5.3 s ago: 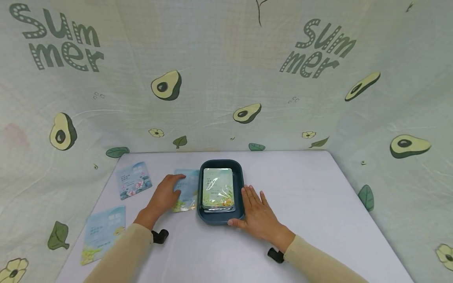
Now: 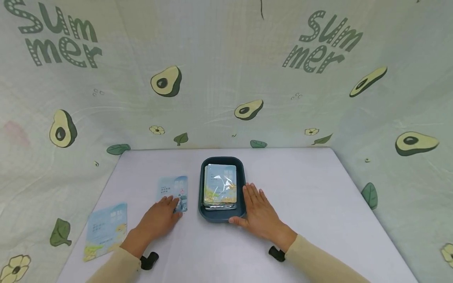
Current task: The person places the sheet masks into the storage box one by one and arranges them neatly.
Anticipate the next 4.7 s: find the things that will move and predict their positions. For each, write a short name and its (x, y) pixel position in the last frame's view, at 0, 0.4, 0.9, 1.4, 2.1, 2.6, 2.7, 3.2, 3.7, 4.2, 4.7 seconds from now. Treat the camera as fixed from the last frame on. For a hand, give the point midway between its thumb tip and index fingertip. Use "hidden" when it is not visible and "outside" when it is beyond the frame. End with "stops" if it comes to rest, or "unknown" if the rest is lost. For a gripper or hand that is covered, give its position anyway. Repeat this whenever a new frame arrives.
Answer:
blue sheet mask packet with pink flowers: (172, 194) (172, 195) (173, 195) (173, 184) (182, 181) (189, 179) (188, 179) (183, 183) (180, 179) (201, 180) (220, 179)
left hand: (176, 209) (166, 193) (168, 193) (167, 179) (173, 172) (185, 176) (184, 177) (175, 178) (169, 174) (192, 173) (213, 173)

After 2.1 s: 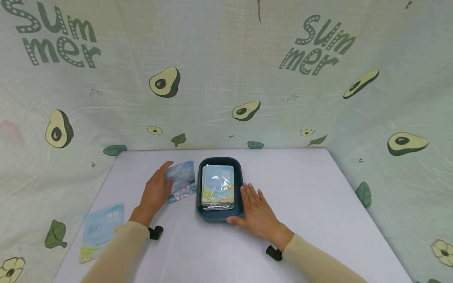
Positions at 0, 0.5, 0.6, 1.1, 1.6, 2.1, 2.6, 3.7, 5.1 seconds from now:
blue sheet mask packet with pink flowers: (180, 181) (187, 179) (185, 179) (181, 184) (178, 179) (199, 180) (217, 179) (217, 183) (217, 183)
left hand: (170, 173) (183, 177) (182, 177) (173, 178) (167, 174) (190, 174) (210, 173) (203, 169) (111, 225)

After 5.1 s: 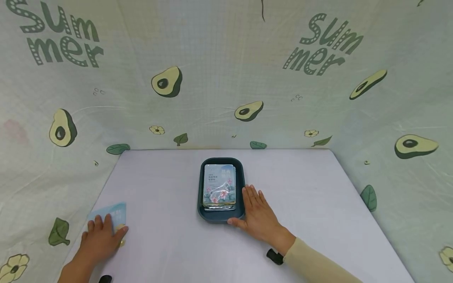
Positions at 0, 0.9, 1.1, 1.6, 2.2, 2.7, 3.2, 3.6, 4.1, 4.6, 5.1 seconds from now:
light blue sheet mask packet with yellow flowers: (106, 229) (158, 203) (167, 200) (168, 200) (168, 196) (168, 189) (172, 187) (175, 190) (173, 189) (181, 180) (215, 179)
left hand: (113, 224) (163, 199) (167, 195) (164, 197) (163, 192) (160, 184) (164, 182) (166, 188) (163, 184) (170, 175) (207, 172)

